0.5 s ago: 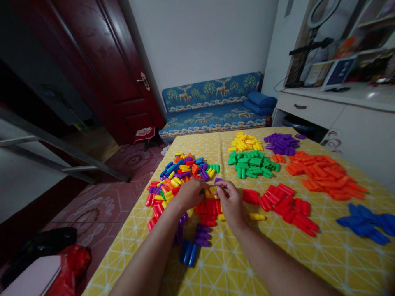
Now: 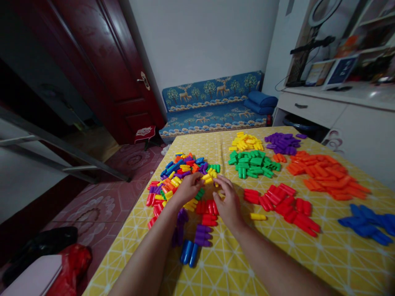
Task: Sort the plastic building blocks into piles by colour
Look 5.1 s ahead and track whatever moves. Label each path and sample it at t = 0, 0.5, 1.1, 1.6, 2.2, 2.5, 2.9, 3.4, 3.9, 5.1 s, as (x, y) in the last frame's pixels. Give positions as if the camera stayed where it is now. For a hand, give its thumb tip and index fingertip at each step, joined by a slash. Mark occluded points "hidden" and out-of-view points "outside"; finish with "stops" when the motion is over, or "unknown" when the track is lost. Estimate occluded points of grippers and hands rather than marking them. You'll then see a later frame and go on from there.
yellow pronged block: (209, 176) (210, 178) (208, 175) (208, 175) (209, 176) (209, 176) (209, 176) (209, 176) (230, 145) hidden
yellow pronged block: hidden hidden hidden (214, 190) (216, 187) (224, 168) (224, 154) (223, 140) hidden hidden
red three-prong block: (252, 197) (252, 197) (252, 197) (252, 197) (252, 197) (252, 197) (252, 197) (252, 197) (252, 197) (261, 198)
left hand: (204, 181)/(204, 184) (208, 179)/(206, 183) (202, 179)/(202, 180) (208, 177)/(207, 180) stops
right hand: (217, 193)/(213, 179) (216, 197)/(208, 189) (215, 197)/(207, 193) (215, 190)/(217, 183) (217, 186)/(219, 177) (223, 165)/(224, 162) unknown

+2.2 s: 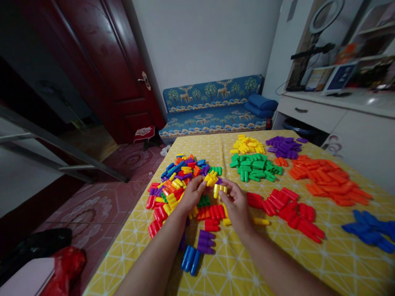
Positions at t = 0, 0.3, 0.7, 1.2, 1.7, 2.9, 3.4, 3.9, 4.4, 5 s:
yellow pronged block: (211, 178) (212, 179) (211, 178) (212, 178) (232, 147) hidden hidden hidden hidden hidden
yellow pronged block: (220, 191) (228, 171) (227, 157) (226, 143) hidden hidden hidden hidden hidden hidden
wide red block: (217, 212) (217, 212) (217, 212) (217, 212) (217, 212) (217, 212) (216, 207) (211, 202) (224, 194) (254, 203)
yellow three-prong block: (226, 211) (226, 211) (226, 211) (226, 211) (226, 211) (226, 211) (227, 205) (228, 203) stops
single yellow block: (226, 222) (226, 222) (226, 222) (226, 222) (226, 222) (226, 222) (225, 214) (218, 207) (223, 215) (223, 215)
red three-prong block: (255, 201) (255, 201) (255, 201) (255, 201) (255, 201) (265, 202) (265, 202) (265, 202) (265, 202) hidden
right hand: (220, 190)/(222, 180) (226, 168)/(226, 165) unknown

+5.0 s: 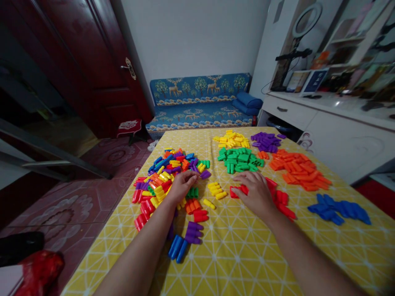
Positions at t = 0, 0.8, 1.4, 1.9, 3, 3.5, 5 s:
yellow three-prong block: (215, 188) (215, 188) (215, 188) (215, 188) (215, 188) (215, 188) (200, 184)
right hand: (233, 187)/(233, 182) (204, 209)/(196, 203) (199, 223)/(185, 212) (199, 212)/(191, 207) (280, 170)/(280, 176) (274, 168)/(273, 168) (219, 201)/(216, 198)

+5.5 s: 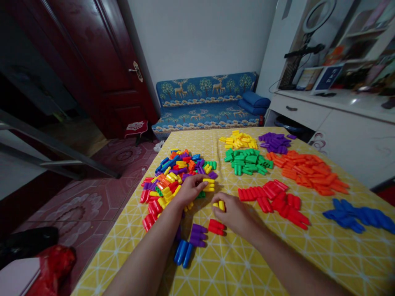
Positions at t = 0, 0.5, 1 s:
single yellow block: (221, 206) (245, 142) hidden
single yellow block: (216, 205) (246, 137) hidden
right hand: (216, 205)/(213, 202) (241, 130)/(242, 134) unknown

